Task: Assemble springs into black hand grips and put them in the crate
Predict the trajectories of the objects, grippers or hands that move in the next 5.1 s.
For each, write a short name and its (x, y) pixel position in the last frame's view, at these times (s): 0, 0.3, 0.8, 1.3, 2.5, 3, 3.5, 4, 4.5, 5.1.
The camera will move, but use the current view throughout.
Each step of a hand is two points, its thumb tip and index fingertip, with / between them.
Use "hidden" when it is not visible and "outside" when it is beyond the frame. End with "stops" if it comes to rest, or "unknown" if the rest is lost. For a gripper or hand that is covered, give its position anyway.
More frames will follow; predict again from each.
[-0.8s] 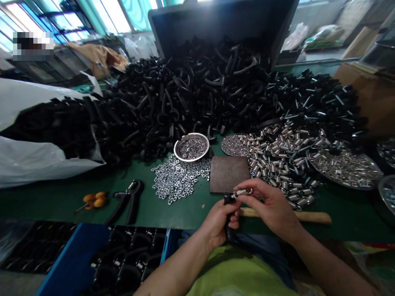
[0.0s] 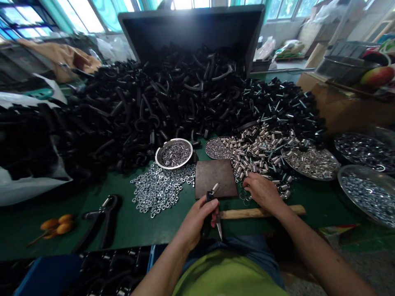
black straight grip handle: (208, 214) (214, 211) (216, 206) (210, 206) (213, 207) (202, 204) (199, 194) (208, 187) stops
steel coil spring: (215, 187) (219, 184) (224, 188) (212, 181) (205, 181) (196, 179) (198, 174) hidden hidden hidden
black-knobbed adjusting screw: hidden hidden hidden hidden (221, 192) (213, 192) (210, 187) (211, 187) stops
left hand: (217, 200)/(218, 207) (215, 190)/(224, 203) (226, 199)/(227, 205) (204, 184)/(218, 195) (208, 185)/(212, 191) (201, 185)/(205, 192) (205, 184)/(198, 181) (216, 194)/(207, 180) stops
right hand: (246, 187)/(246, 190) (232, 192)/(230, 196) (224, 195)/(218, 198) (252, 154)/(249, 155) (220, 194)/(215, 191) (214, 189)/(209, 184) (211, 181)/(210, 184) (197, 162)/(196, 165) (178, 156)/(175, 158) (210, 173)/(212, 176)

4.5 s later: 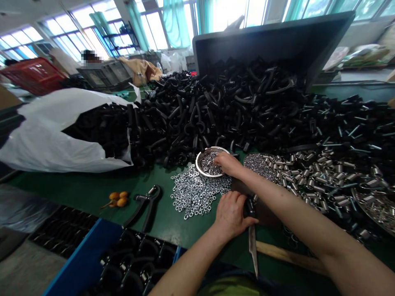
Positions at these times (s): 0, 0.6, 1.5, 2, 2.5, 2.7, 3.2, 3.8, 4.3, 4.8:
wooden-handled hammer: (291, 257) (291, 257) (291, 257) (291, 257) (291, 257) (291, 257) (297, 260) (301, 231) (311, 244) (279, 263)
black straight grip handle: (248, 206) (247, 209) (248, 209) (239, 209) (239, 210) (243, 204) (244, 207) (243, 207) (243, 205) (256, 221)
steel coil spring: hidden hidden (257, 197) (244, 186) (254, 190) (254, 192) (256, 198) (255, 196) (256, 196) (266, 199)
black-knobbed adjusting screw: (252, 210) (252, 212) (254, 213) (238, 193) (243, 201) (245, 204) (250, 212) (250, 212) (251, 211) (272, 225)
left hand: (258, 223)/(248, 201) (255, 220)/(249, 201) (257, 222)/(254, 197) (234, 188)/(241, 193) (249, 199)/(251, 195) (258, 215)/(252, 194) (253, 220)/(247, 198) (253, 222)/(246, 199) (253, 220)/(246, 199) (269, 230)/(257, 207)
right hand: (218, 164)/(214, 166) (252, 193)/(253, 197) (263, 164)/(260, 165) (257, 194)/(255, 196) (255, 202)/(252, 198) (256, 202)/(252, 197) (280, 255)/(280, 249) (287, 216)/(275, 209) (287, 233)/(276, 215) (268, 228)/(263, 210)

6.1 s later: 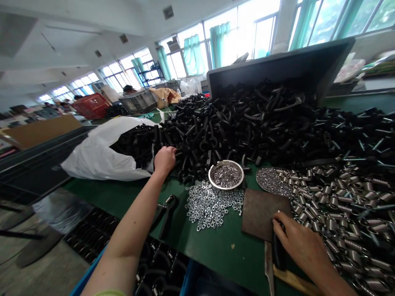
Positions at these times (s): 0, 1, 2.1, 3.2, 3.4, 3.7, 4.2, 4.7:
black straight grip handle: (278, 247) (284, 281) (277, 270) (276, 234) (276, 234) (276, 234) (275, 233) (276, 236)
black hooked grip handle: hidden (251, 233) (256, 233) (255, 224) (255, 224) (255, 224) (254, 222) (255, 227)
steel coil spring: hidden (269, 225) (273, 223) hidden hidden hidden (265, 204) (266, 204)
black-knobbed adjusting screw: hidden (299, 254) hidden hidden hidden hidden (282, 217) (281, 219)
left hand: (177, 151)/(178, 153) (290, 260)/(277, 233) (282, 255)/(264, 210) (225, 174)/(224, 174) (225, 172)/(223, 172) (223, 169)/(222, 170) (259, 207)/(256, 209) (267, 210)/(265, 207)
right hand: (277, 222)/(274, 220) (277, 233)/(273, 242) (269, 230)/(268, 228) (226, 177)/(226, 171) (226, 178)/(225, 172) (225, 175)/(225, 172) (268, 194)/(264, 195) (261, 199)/(257, 196)

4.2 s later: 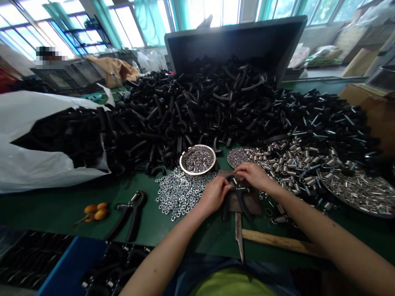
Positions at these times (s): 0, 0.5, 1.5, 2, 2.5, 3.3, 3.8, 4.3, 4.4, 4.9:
wooden-handled hammer: (278, 241) (278, 241) (274, 191) (270, 208) (273, 214) (286, 244) stops
black straight grip handle: (243, 204) (244, 206) (237, 207) (236, 208) (236, 208) (222, 205) stops
black hooked grip handle: (226, 199) (227, 202) (226, 189) (226, 190) (227, 189) (243, 207) stops
black-knobbed adjusting screw: (248, 190) (248, 192) (248, 195) hidden hidden (222, 190) hidden hidden hidden (218, 189)
left hand: (229, 185)/(227, 187) (236, 186)/(234, 184) (224, 199)/(235, 185) (222, 198)/(226, 187) (223, 199)/(227, 188) (243, 203)/(243, 193) (241, 164)/(241, 163) (240, 158)/(238, 159) (238, 161)/(234, 163) (218, 184)/(216, 188)
right hand: (237, 172)/(233, 174) (231, 178)/(228, 175) (274, 197)/(261, 185) (261, 204)/(251, 192) (265, 213)/(255, 198) (260, 176)/(256, 177) (248, 160)/(248, 162) (249, 165)/(246, 163) (244, 172)/(242, 171) (234, 181)/(234, 180)

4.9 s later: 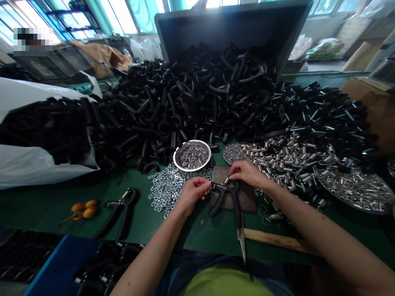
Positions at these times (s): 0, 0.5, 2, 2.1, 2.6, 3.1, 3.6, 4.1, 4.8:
wooden-handled hammer: (279, 241) (279, 241) (273, 188) (273, 188) (272, 197) (271, 199) (271, 204) (271, 205) (273, 217)
black straight grip handle: (218, 203) (218, 205) (219, 205) (219, 206) (221, 207) (223, 208) (222, 208) (219, 211) (223, 205)
black hooked grip handle: (236, 203) (237, 202) (240, 204) (240, 204) (241, 204) (243, 203) (243, 204) (241, 210) (240, 210)
steel coil spring: (226, 181) (228, 180) hidden hidden hidden hidden hidden (234, 185) (234, 185)
left hand: (212, 182)/(210, 185) (231, 189)/(226, 188) (238, 193)/(229, 189) (239, 192)/(229, 189) unknown
right hand: (230, 178)/(230, 177) (230, 179)/(227, 175) (279, 194)/(271, 184) (280, 196)/(272, 186) (278, 201)/(269, 193) (275, 204)/(267, 195) (277, 208)/(269, 198) (277, 209)/(268, 199) (282, 226)/(262, 203)

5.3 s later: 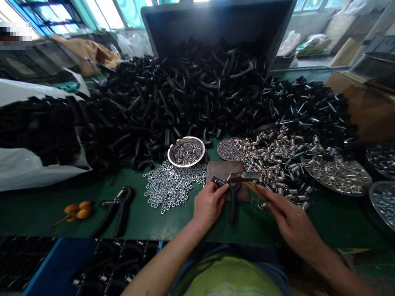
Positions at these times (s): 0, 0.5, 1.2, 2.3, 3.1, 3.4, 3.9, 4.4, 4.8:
wooden-handled hammer: (264, 198) (264, 199) (273, 204) (266, 201) stops
left hand: (222, 195)/(228, 186) (222, 196)/(229, 186) (222, 196)/(222, 189) (221, 196)/(227, 186) (221, 196)/(228, 185) (221, 196)/(227, 185) (221, 196)/(228, 186) (225, 186)/(227, 183) (228, 185)/(227, 185)

